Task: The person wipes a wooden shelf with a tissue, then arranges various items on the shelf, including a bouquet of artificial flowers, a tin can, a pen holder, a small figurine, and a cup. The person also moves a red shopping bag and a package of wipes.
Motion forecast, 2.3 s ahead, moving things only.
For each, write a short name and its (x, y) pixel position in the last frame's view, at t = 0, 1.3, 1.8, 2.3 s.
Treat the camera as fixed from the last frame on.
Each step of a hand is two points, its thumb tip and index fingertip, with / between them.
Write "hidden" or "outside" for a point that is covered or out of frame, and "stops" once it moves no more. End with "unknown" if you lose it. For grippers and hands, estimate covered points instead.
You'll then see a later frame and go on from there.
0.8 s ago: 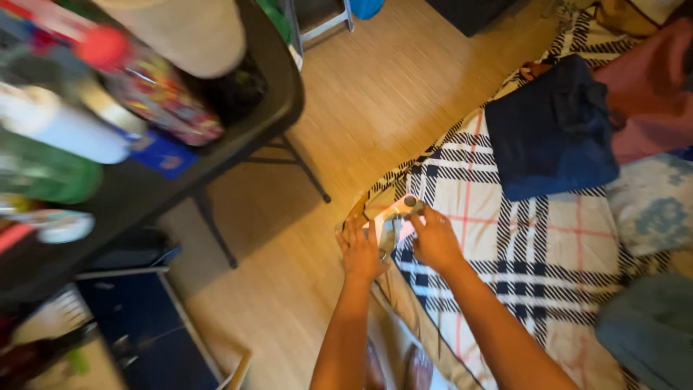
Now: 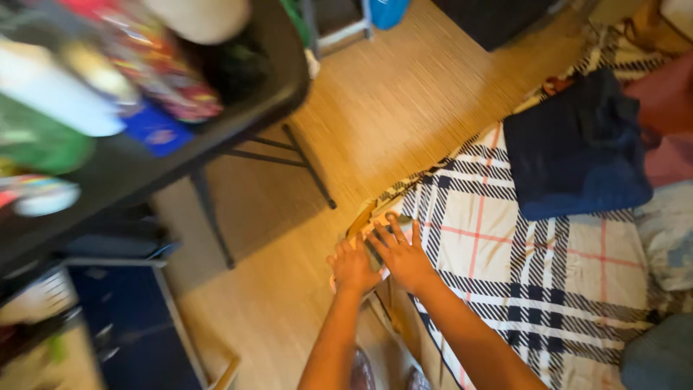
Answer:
pair of pink sandals with grey straps: (375, 243) outside outside outside
left hand: (381, 270)/(356, 230) outside outside outside
right hand: (388, 260)/(368, 230) outside outside outside

